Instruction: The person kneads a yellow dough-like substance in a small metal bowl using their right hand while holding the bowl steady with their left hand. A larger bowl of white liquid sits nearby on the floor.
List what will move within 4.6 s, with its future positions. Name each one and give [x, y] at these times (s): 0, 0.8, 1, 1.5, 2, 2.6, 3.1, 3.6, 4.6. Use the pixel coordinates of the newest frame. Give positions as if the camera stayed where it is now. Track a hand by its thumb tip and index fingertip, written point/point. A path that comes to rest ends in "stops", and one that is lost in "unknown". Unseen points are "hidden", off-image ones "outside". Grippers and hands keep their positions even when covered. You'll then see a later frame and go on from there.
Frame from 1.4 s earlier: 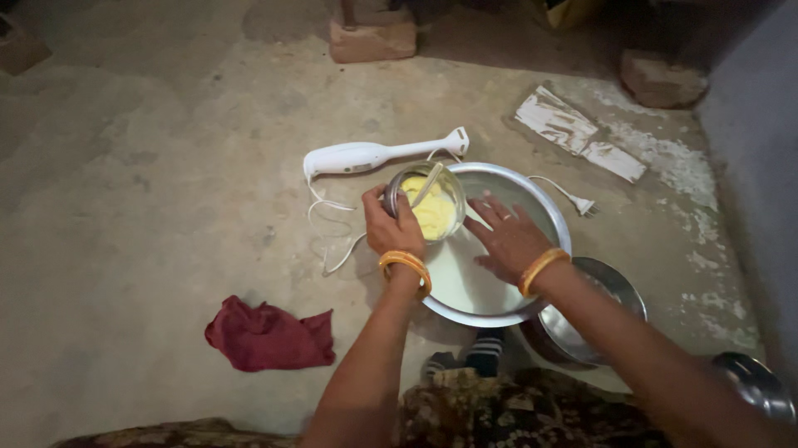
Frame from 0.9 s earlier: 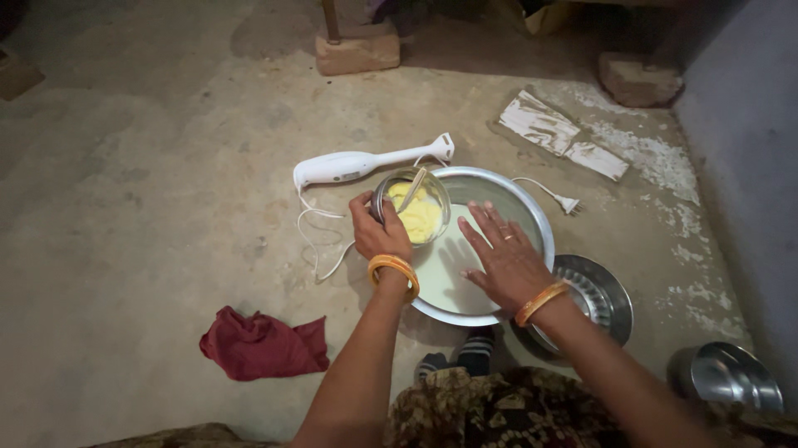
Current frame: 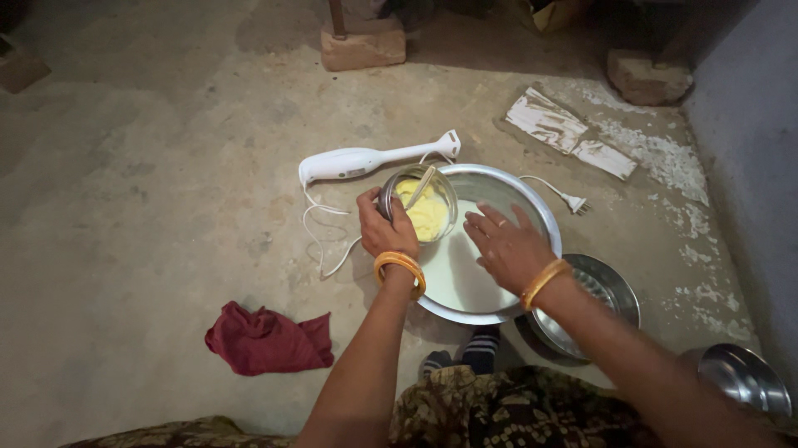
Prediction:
right hand: [482, 261]/[469, 224] [473, 255]/[454, 228] [482, 271]/[458, 229] [490, 284]/[466, 239] [484, 242]/[460, 217] [467, 234]/[462, 226] [490, 261]/[457, 226] [484, 271]/[455, 241] [568, 228]/[514, 215]

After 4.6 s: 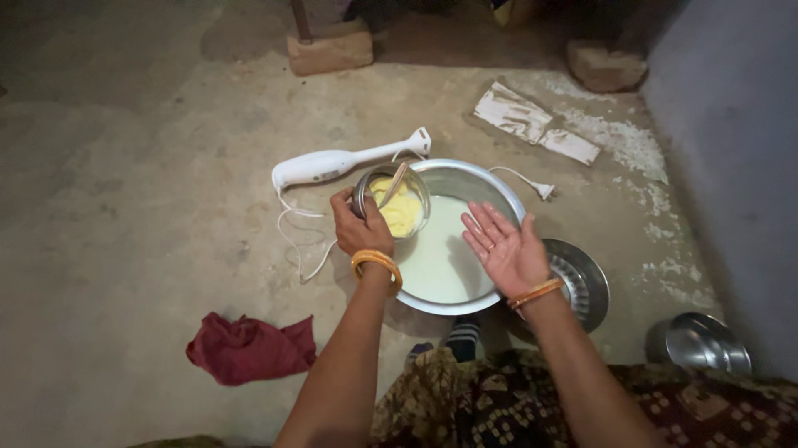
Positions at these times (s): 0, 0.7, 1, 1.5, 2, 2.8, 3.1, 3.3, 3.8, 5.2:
left hand: [367, 197]/[351, 190] [367, 198]/[351, 193] [365, 198]/[348, 191] [349, 199]/[338, 196] stops
right hand: [534, 212]/[483, 205] [522, 216]/[485, 213] [500, 211]/[481, 210] [486, 202]/[462, 197] [444, 197]/[432, 197] [413, 226]/[412, 227] [403, 241]/[392, 250] [398, 250]/[387, 257] [403, 265]/[422, 289] [454, 213]/[448, 253]

